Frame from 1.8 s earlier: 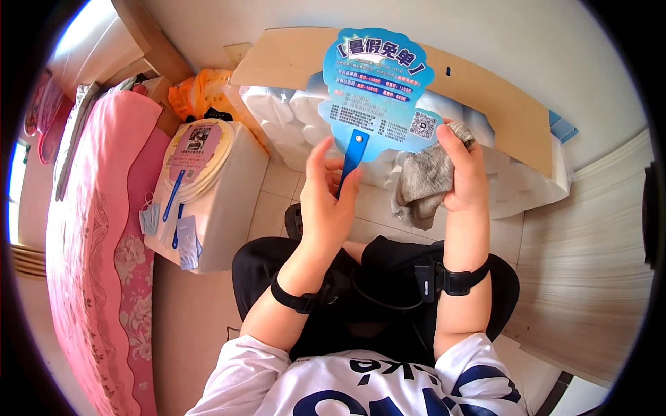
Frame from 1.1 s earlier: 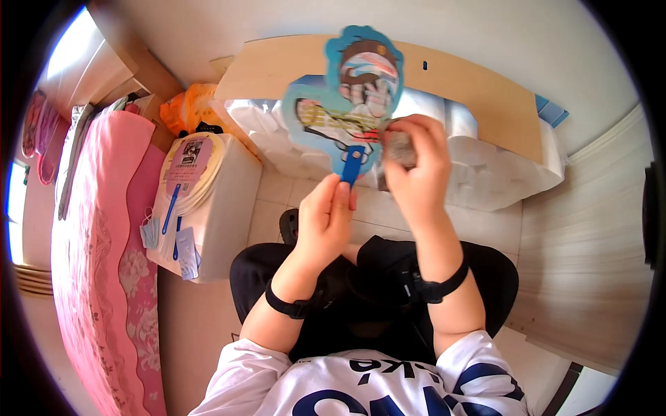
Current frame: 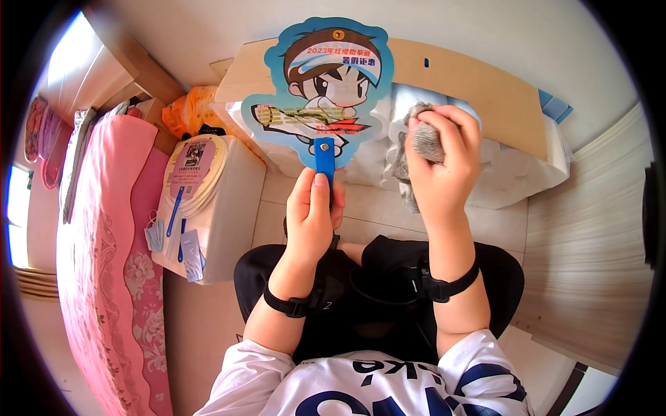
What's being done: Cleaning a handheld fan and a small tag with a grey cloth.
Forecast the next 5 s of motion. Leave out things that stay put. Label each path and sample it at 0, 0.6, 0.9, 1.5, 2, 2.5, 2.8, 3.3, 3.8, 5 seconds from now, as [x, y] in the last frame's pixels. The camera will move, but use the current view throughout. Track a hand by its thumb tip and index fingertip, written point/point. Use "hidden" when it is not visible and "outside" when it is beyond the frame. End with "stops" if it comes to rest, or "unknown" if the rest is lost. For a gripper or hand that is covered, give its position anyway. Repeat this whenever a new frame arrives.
blue cartoon handheld fan: [323, 98] [337, 104] [349, 106] [325, 103] [334, 109] [386, 148] [400, 162] [354, 112] [348, 110] [383, 141]
grey cloth: [419, 151] [366, 169] [372, 182] [461, 150] [459, 147] [515, 152] [516, 157] [371, 153] [335, 172] [381, 158]
left hand: [320, 170]/[334, 183] [335, 183]/[331, 148] [338, 189]/[331, 156] [321, 165]/[334, 162] [326, 165]/[338, 172] [362, 192]/[363, 200] [366, 201]/[364, 210] [350, 185]/[351, 158] [330, 178]/[343, 147] [358, 203]/[361, 159]
right hand: [414, 123]/[424, 114] [367, 168]/[365, 146] [374, 163]/[376, 138] [475, 112]/[504, 91] [478, 108]/[500, 93] [568, 154]/[573, 145] [556, 167]/[573, 149] [365, 147]/[400, 106] [336, 196]/[331, 141] [377, 154]/[384, 121]

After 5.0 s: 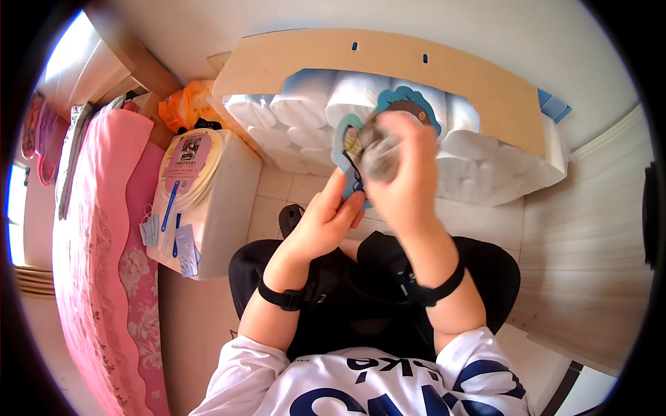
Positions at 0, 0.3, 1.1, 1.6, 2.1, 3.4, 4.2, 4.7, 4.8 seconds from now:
blue cartoon handheld fan: [381, 135] [363, 124] [363, 138] [355, 156] [374, 140] [375, 135] [372, 134] [354, 144] [360, 137]
grey cloth: [379, 152] [340, 172] [336, 187] [368, 163] [338, 189] [353, 188] [347, 190] [380, 161] [346, 187]
left hand: [355, 198]/[358, 153] [345, 189]/[334, 137] [302, 157]/[341, 153] [312, 159]/[348, 158] [297, 161]/[362, 156] [352, 199]/[350, 143] [346, 217]/[355, 156] [316, 153]/[345, 148] [326, 157]/[351, 156]
right hand: [375, 148]/[383, 115] [343, 178]/[334, 151] [343, 176]/[333, 152] [358, 162]/[350, 142] [343, 179]/[328, 158] [345, 178]/[338, 162] [343, 180]/[333, 165] [373, 159]/[370, 141] [341, 177]/[336, 162]

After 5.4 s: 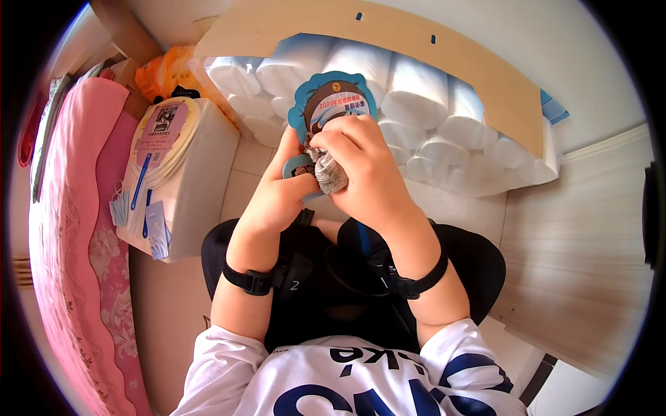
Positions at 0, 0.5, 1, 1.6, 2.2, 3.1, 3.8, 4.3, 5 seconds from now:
blue cartoon handheld fan: [329, 127] [347, 159] [343, 132] [345, 127] [360, 157] [352, 152] [332, 131] [331, 148] [328, 151]
grey cloth: [329, 171] [377, 133] [335, 167] [336, 166] [414, 120] [394, 124] [351, 143] [352, 138] [352, 134]
left hand: [322, 176]/[320, 107] [327, 197]/[347, 129] [333, 172]/[330, 114] [325, 177]/[321, 106] [339, 183]/[352, 114] [328, 179]/[334, 120] [323, 166]/[308, 102] [326, 180]/[324, 117] [319, 178]/[324, 119]
right hand: [327, 167]/[321, 140] [368, 121]/[376, 99] [333, 162]/[329, 138] [329, 158]/[326, 137] [393, 114]/[407, 96] [376, 116]/[392, 99] [344, 144]/[348, 119] [347, 132]/[353, 106] [349, 128]/[358, 106]

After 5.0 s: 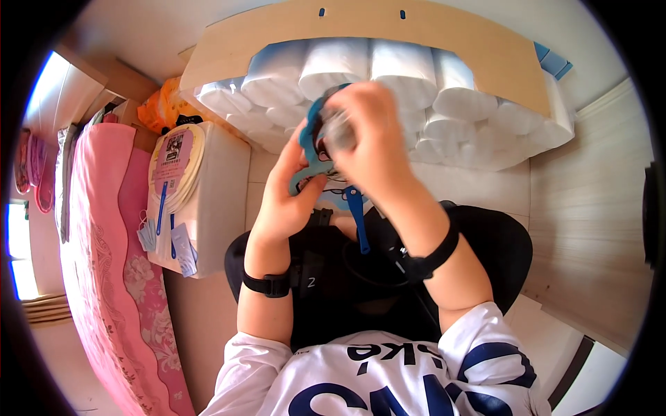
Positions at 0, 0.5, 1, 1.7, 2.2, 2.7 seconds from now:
blue cartoon handheld fan: [323, 152] [328, 153] [324, 148] [334, 122] [339, 123] [317, 132]
grey cloth: [338, 131] [352, 131] [346, 129] [321, 156] [320, 153] [349, 124]
left hand: [320, 180]/[313, 121] [324, 175]/[324, 118] [322, 174]/[317, 117] [317, 173]/[301, 114] [322, 176]/[309, 120] [313, 165]/[286, 106]
right hand: [336, 125]/[336, 103] [340, 128]/[345, 104] [334, 126]/[339, 100] [316, 152]/[313, 127] [320, 151]/[312, 123] [345, 127]/[344, 102]

